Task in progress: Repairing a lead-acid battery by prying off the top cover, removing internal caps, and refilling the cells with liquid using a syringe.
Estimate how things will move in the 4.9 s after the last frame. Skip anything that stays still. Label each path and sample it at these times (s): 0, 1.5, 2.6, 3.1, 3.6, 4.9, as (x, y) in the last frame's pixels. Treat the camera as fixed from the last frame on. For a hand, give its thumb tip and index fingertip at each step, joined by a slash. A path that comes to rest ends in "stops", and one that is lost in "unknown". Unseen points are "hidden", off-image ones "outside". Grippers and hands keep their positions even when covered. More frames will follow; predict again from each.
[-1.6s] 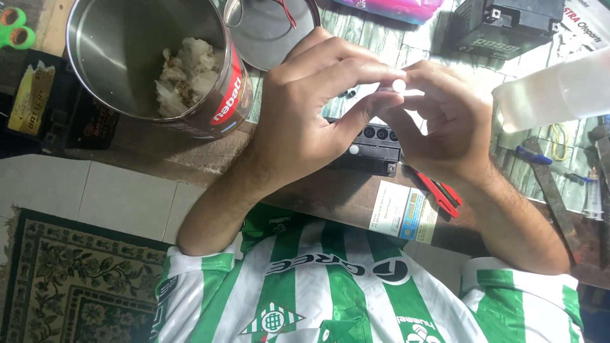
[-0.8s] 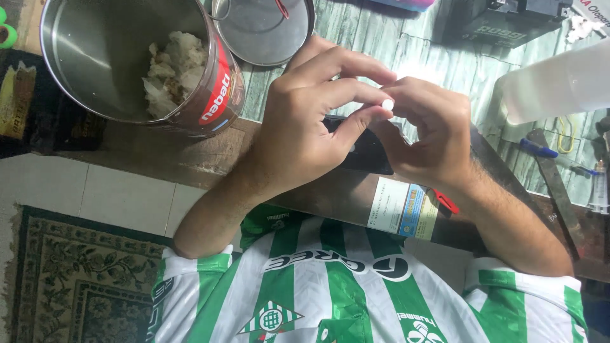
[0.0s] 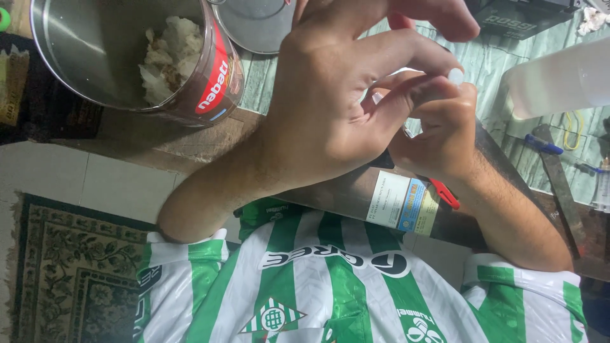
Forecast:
thin clear syringe with white plunger: (452, 78) (395, 97) stops
left hand: (419, 70)/(445, 75) (359, 119)/(359, 87) (361, 119)/(360, 87) stops
right hand: (388, 103)/(375, 114) (408, 94)/(444, 66) (412, 89)/(442, 66) (412, 87)/(442, 65) stops

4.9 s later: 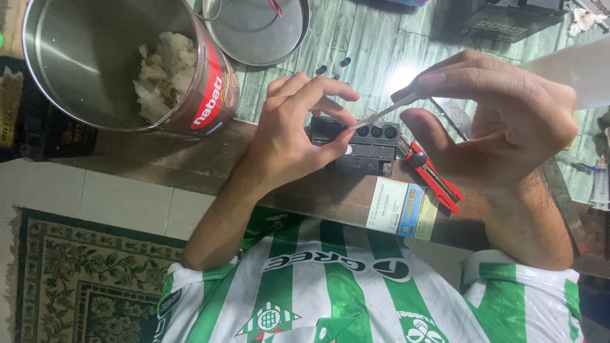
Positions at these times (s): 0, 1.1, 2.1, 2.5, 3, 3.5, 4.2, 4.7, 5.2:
thin clear syringe with white plunger: (387, 111) (386, 111) (432, 142) (228, 129) (133, 108) (129, 96) (369, 107) (396, 111) (394, 110)
left hand: (357, 131)/(353, 101) (356, 132)/(352, 101) (363, 126)/(365, 111) (180, 99)/(160, 101) (92, 94)/(114, 96) (92, 103)/(117, 85) (321, 123)/(295, 93) (393, 133)/(383, 118) (392, 130)/(382, 117)
right hand: (402, 101)/(426, 83) (401, 105)/(431, 81) (501, 156)/(478, 135) (298, 172)/(248, 174) (156, 93)/(129, 144) (145, 91)/(137, 122) (388, 73)/(388, 112) (397, 101)/(413, 98) (389, 106)/(412, 98)

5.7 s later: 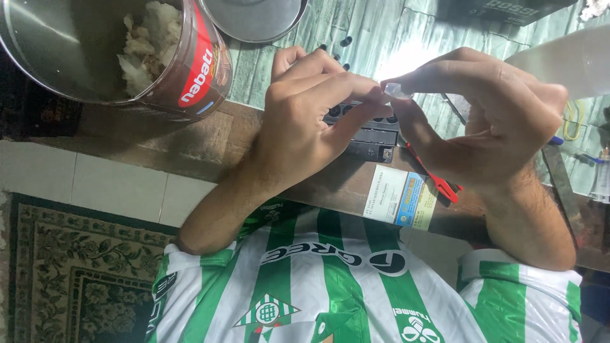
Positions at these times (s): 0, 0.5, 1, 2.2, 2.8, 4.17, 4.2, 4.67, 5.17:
thin clear syringe with white plunger: (394, 91) (390, 100) (409, 96) (428, 84) (423, 86) (419, 94) (419, 94) (422, 93) (428, 94)
left hand: (391, 108)/(380, 98) (383, 111)/(378, 98) (382, 104)/(375, 88) (380, 104)/(370, 90) (380, 107)/(370, 91) (386, 110)/(376, 96) stops
right hand: (391, 93)/(416, 80) (397, 81)/(405, 88) (462, 57)/(468, 105) (393, 104)/(425, 44) (392, 105)/(420, 53) (433, 77)/(490, 64) (431, 76)/(484, 67) (434, 71)/(503, 66) (463, 58)/(550, 73)

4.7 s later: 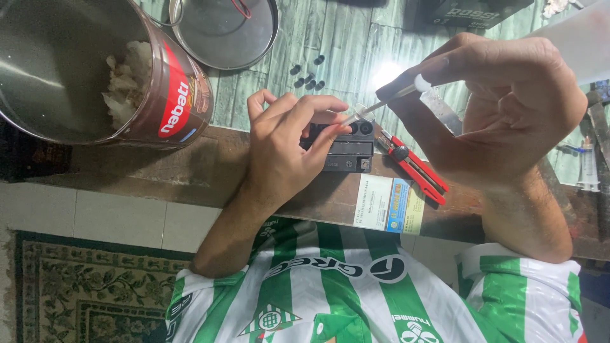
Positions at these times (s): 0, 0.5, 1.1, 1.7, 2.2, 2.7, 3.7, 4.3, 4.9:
thin clear syringe with white plunger: (381, 103) (388, 103) (397, 130) (110, 140) (86, 94) (50, 91) (342, 65) (374, 93) (376, 99)
left hand: (353, 122)/(341, 110) (352, 122)/(341, 107) (345, 131)/(340, 121) (43, 112)/(23, 114) (77, 77)/(48, 89) (38, 84)/(48, 91) (275, 129)/(278, 84) (383, 108)/(374, 86) (378, 104)/(374, 93)
right hand: (388, 81)/(442, 73) (415, 67)/(485, 76) (449, 101)/(476, 119) unknown

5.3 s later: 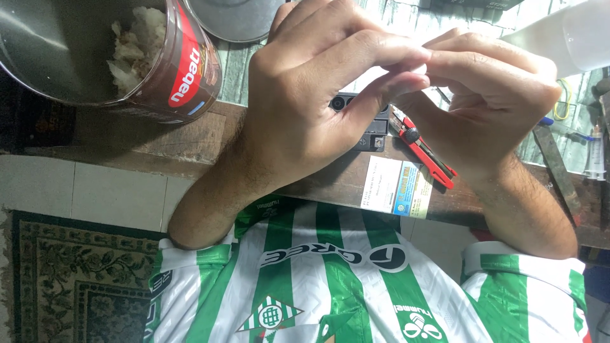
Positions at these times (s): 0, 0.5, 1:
thin clear syringe with white plunger: (417, 70) (412, 74) (401, 80)
left hand: (424, 71)/(420, 60) (418, 69)/(416, 61) (408, 82)/(401, 72)
right hand: (380, 81)/(405, 69) (380, 82)/(400, 63) (367, 84)/(385, 78)

